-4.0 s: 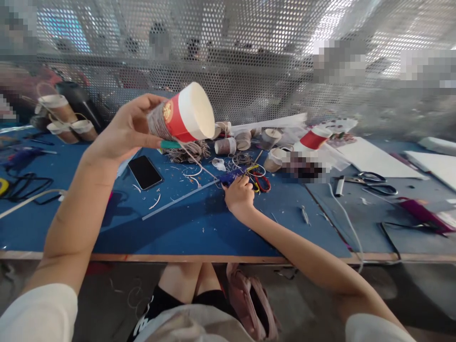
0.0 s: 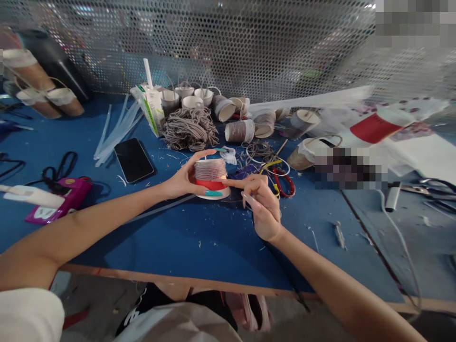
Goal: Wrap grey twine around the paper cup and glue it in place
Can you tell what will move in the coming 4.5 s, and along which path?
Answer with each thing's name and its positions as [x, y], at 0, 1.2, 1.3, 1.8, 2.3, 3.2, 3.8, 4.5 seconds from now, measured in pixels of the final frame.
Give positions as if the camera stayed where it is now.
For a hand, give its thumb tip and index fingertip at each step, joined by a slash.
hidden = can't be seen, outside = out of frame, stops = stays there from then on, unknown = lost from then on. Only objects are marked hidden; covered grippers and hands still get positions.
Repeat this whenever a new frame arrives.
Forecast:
red and white paper cup wrapped in twine: [212, 178] [212, 177] [212, 177] [212, 180] [212, 181] [208, 182] [212, 179] [221, 185]
strand of grey twine: [224, 181] [227, 177] [227, 177] [225, 183] [225, 183] [225, 182] [238, 181] [249, 182]
left hand: [210, 193]/[215, 153] [206, 193]/[215, 151] [206, 193]/[216, 152] [208, 195]/[217, 153] [207, 197]/[219, 154] [202, 197]/[208, 139] [207, 196]/[216, 158] [215, 210]/[226, 165]
right hand: [247, 195]/[246, 204] [259, 183]/[254, 197] [260, 183]/[255, 198] [251, 194]/[250, 208] [261, 194]/[257, 210] [260, 188]/[255, 207] [219, 208]/[242, 187] [224, 203]/[253, 188]

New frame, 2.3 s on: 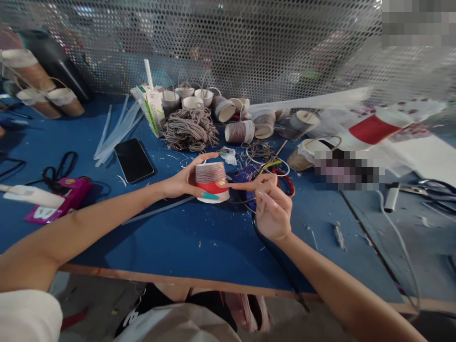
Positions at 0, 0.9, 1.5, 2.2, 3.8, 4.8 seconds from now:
red and white paper cup wrapped in twine: [212, 181] [208, 182] [213, 180] [222, 187] hidden [104, 112]
blue hot glue gun: [243, 181] [243, 181] [243, 181] [243, 181] [243, 181] [341, 158]
strand of grey twine: [225, 183] [225, 182] [238, 181] [249, 182] hidden [173, 184]
left hand: [207, 197]/[219, 154] [202, 197]/[208, 140] [207, 196]/[216, 158] [215, 210]/[226, 165] unknown
right hand: [260, 194]/[257, 210] [259, 188]/[255, 207] [218, 208]/[242, 187] [224, 203]/[253, 188] [249, 170]/[262, 171] [294, 151]/[297, 157]

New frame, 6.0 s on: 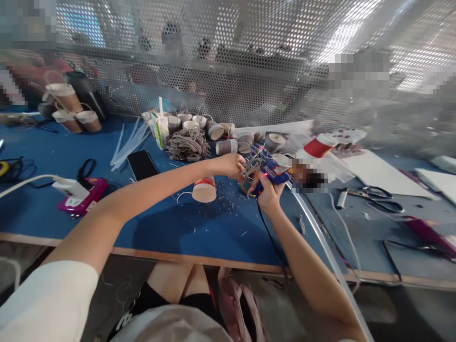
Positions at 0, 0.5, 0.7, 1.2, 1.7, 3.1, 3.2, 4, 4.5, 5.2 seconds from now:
red and white paper cup wrapped in twine: [204, 188] [204, 188] [204, 188] [204, 185] [197, 177] [193, 178] [193, 177] [192, 177] [193, 177] [175, 161]
blue hot glue gun: [269, 171] [298, 166] [290, 168] [265, 179] [244, 186] [225, 200] [225, 200] [228, 199] [229, 199] [227, 185]
strand of grey twine: [184, 196] [184, 196] [184, 196] hidden hidden hidden hidden hidden hidden [189, 174]
left hand: [244, 182]/[249, 172] [226, 150]/[230, 148] [240, 150]/[251, 136] [204, 204]/[209, 159] [198, 196]/[195, 164] [198, 193]/[196, 164] [198, 193]/[196, 165] [196, 189]/[195, 164] [189, 186]/[193, 165] [182, 180]/[160, 150]
right hand: [257, 168]/[258, 178] [284, 159]/[281, 163] [279, 160]/[276, 169] [247, 173]/[252, 179] [225, 191]/[233, 196] [218, 201]/[225, 205] [217, 199]/[225, 205] [221, 197]/[228, 206] [223, 198]/[230, 206] [216, 193]/[234, 188]

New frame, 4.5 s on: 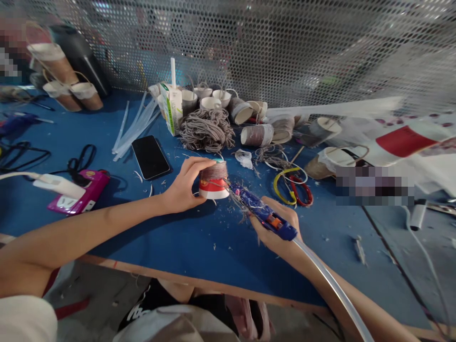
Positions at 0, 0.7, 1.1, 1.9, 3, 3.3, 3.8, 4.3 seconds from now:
red and white paper cup wrapped in twine: [214, 180] [192, 157] [208, 169] [215, 179] [217, 181] [219, 178] [217, 176] [178, 143]
blue hot glue gun: [264, 213] [257, 189] [252, 194] [254, 206] [254, 206] [254, 206] [254, 206] [250, 193]
strand of grey twine: hidden [210, 176] [211, 204] [220, 196] [232, 191] [240, 188] [194, 179] [206, 178]
left hand: [207, 188]/[216, 163] [200, 185]/[171, 141] [212, 195]/[197, 153] [214, 202]/[204, 160] [216, 204]/[206, 165] [215, 206]/[202, 159] [215, 197]/[207, 158] [198, 173]/[161, 141]
right hand: [253, 209]/[264, 223] [241, 197]/[266, 193] [244, 206]/[269, 184] [233, 226]/[236, 223] [248, 213]/[250, 221] [273, 206]/[268, 211] [271, 208]/[267, 212] [248, 205]/[256, 187]

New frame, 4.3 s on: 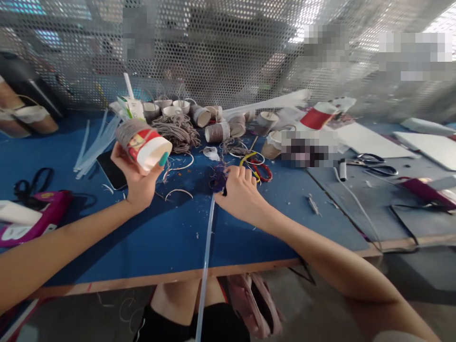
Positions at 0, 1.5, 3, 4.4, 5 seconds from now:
red and white paper cup wrapped in twine: [144, 144] [186, 170] stops
blue hot glue gun: [219, 179] [277, 119] [230, 186] stops
strand of grey twine: [176, 171] [187, 194] stops
left hand: [167, 167]/[125, 142] [184, 187]/[181, 153] [187, 187]/[181, 151] stops
right hand: [221, 190]/[225, 173] [258, 114]/[260, 136] [221, 188]/[225, 189] [222, 192]/[233, 196] [225, 191]/[238, 195]

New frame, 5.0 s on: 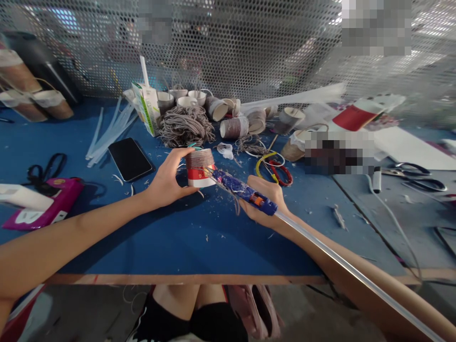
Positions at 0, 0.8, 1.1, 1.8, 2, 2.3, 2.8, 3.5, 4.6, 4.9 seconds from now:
red and white paper cup wrapped in twine: [201, 167] [200, 167] [195, 157] [197, 166] [200, 171] [202, 176] [202, 175] [204, 174] [199, 167] [197, 169]
blue hot glue gun: [244, 191] [247, 189] [248, 180] [238, 190] [231, 182] [231, 182] [231, 182] [231, 182] [235, 189] [247, 171]
strand of grey twine: [200, 193] [199, 192] [189, 187] [197, 192] [184, 188] [203, 179] [216, 174] [181, 179] [198, 193] hidden
left hand: [201, 185]/[195, 150] [200, 184]/[193, 151] [198, 176]/[185, 143] [199, 183]/[193, 146] [201, 188]/[197, 150] [201, 192]/[200, 153] [202, 191]/[200, 153] [202, 194]/[196, 154] [198, 184]/[188, 151] [202, 190]/[180, 155]
right hand: [240, 194]/[256, 201] [242, 194]/[255, 200] [247, 185]/[258, 191] [233, 196]/[240, 166] [235, 216]/[225, 197] [230, 213]/[221, 201] [255, 186]/[250, 190] [271, 177]/[263, 189] [249, 200]/[247, 189] [250, 184]/[255, 179]

